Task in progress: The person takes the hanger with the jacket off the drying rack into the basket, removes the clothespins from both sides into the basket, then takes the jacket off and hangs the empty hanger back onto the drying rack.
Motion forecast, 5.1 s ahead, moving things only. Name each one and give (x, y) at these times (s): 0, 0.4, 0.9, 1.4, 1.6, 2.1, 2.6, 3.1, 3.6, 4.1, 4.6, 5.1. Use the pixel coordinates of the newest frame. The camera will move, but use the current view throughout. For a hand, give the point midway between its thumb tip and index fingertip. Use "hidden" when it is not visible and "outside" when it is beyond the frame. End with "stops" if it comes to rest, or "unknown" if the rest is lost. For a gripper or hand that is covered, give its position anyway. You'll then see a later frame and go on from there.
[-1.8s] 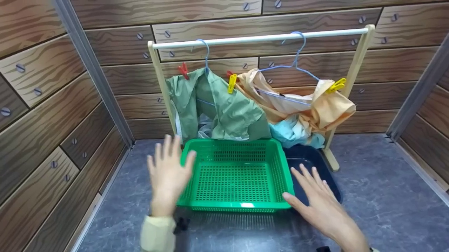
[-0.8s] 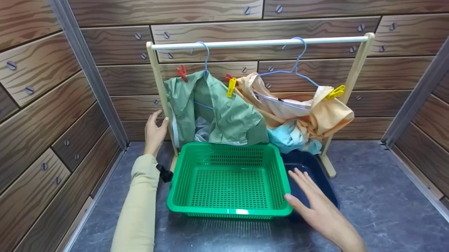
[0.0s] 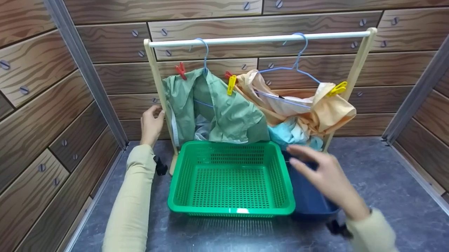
green and white jacket: (217, 108) (217, 108) (216, 108) (218, 107) (218, 102) (231, 100) (236, 111) (238, 115) (231, 103) (230, 115) (234, 138) (233, 156)
blue wire hanger: (205, 84) (205, 84) (204, 84) (207, 84) (211, 75) (236, 70) (244, 86) (239, 94) (230, 81) (229, 92) (233, 121) (232, 145)
yellow clothespin: (232, 85) (232, 85) (232, 85) (235, 80) (240, 73) (268, 69) (276, 80) (272, 87) (264, 70) (265, 80) (269, 109) (266, 133)
red clothespin: (181, 71) (181, 71) (181, 71) (181, 72) (186, 63) (206, 55) (211, 74) (204, 87) (192, 73) (190, 81) (194, 111) (193, 138)
left hand: (174, 113) (173, 113) (172, 112) (172, 113) (172, 113) (172, 113) (167, 105) (196, 103) (183, 94) (181, 103) (183, 131) (182, 157)
right hand: (294, 158) (272, 121) (253, 109) (256, 100) (262, 95) (286, 92) (295, 100) (293, 105) (289, 90) (291, 101) (296, 129) (293, 150)

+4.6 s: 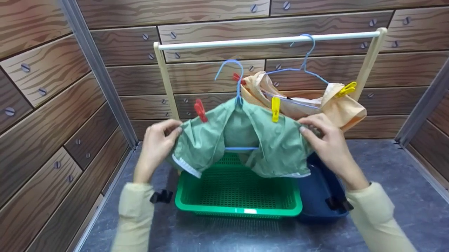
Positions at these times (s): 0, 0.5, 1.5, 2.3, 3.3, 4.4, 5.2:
green and white jacket: (241, 139) (239, 156) (239, 161) (240, 161) (242, 162) (243, 163) (226, 162)
blue wire hanger: (239, 122) (238, 145) (240, 158) (246, 163) (247, 163) (245, 162) (245, 139)
yellow clothespin: (276, 109) (273, 133) (276, 147) (285, 163) (321, 167) (308, 192) (308, 192)
red clothespin: (201, 111) (199, 137) (204, 152) stops
left hand: (191, 131) (189, 156) (192, 167) (195, 168) stops
right hand: (304, 129) (300, 150) (294, 156) (290, 163) (330, 168) (332, 169) (233, 163)

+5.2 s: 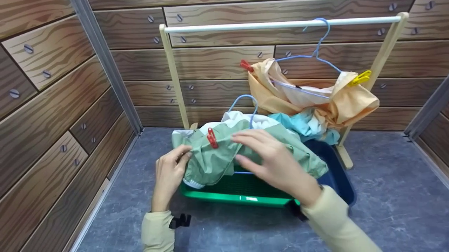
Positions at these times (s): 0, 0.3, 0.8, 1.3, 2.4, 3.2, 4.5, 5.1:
green and white jacket: (232, 150) (263, 143) (269, 143) (268, 143) (247, 151) stops
blue wire hanger: (251, 128) (252, 129) (255, 129) (256, 130) (247, 145) (247, 145) (252, 147) (256, 149)
red clothespin: (212, 138) (212, 138) (214, 137) (209, 135) (323, 143) (332, 159) (317, 194) (317, 194)
right hand: (240, 152) (220, 140) (217, 143) (214, 141) (332, 146) (337, 160) (278, 153) (301, 153)

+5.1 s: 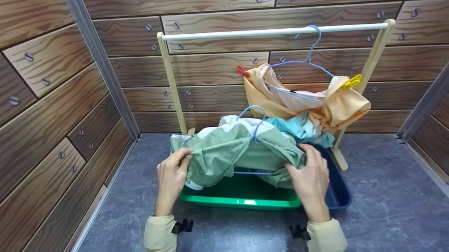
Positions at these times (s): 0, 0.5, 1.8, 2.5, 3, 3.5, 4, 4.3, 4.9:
blue wire hanger: (253, 152) (253, 148) (251, 145) (243, 147) (243, 146) (248, 144) (252, 146) (250, 148) (243, 146)
right hand: (297, 155) (308, 153) (326, 154) (321, 155) (316, 153) (316, 154) (325, 153) (325, 157) (321, 160)

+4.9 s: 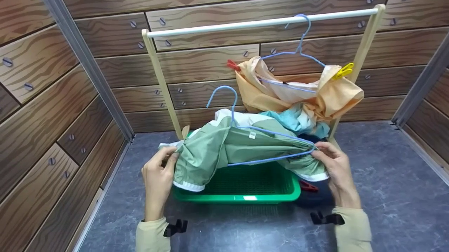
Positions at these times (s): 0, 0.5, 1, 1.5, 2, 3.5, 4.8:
green and white jacket: (243, 147) (240, 146) (234, 147) (233, 148) (231, 148) (230, 144) (234, 145)
blue wire hanger: (237, 142) (236, 140) (232, 136) (238, 138) (239, 144) (240, 148) (253, 150)
left hand: (187, 154) (187, 153) (186, 153) (191, 154) (190, 154) (206, 151) (200, 148)
right hand: (316, 151) (312, 152) (285, 163) (266, 183) (305, 148) (305, 157) (318, 157)

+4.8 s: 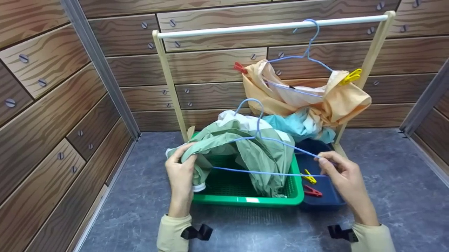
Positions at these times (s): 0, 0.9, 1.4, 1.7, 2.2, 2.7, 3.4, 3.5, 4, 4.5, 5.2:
green and white jacket: (239, 146) (238, 148) (238, 149) (238, 149) (239, 150) (236, 150) (235, 152) (236, 153) stops
blue wire hanger: (257, 153) (262, 154) (263, 151) (263, 149) (271, 147) (278, 151) (291, 148) (291, 148) (292, 148) (291, 148) (285, 148)
left hand: (205, 149) (201, 160) (196, 152) (189, 149) (206, 158) (217, 172) (220, 171) (219, 167) (225, 167) (228, 177) (198, 151)
right hand: (323, 162) (325, 162) (325, 162) (325, 163) (336, 161) (343, 162) (355, 163) (355, 163) (356, 162) (353, 162) (345, 161)

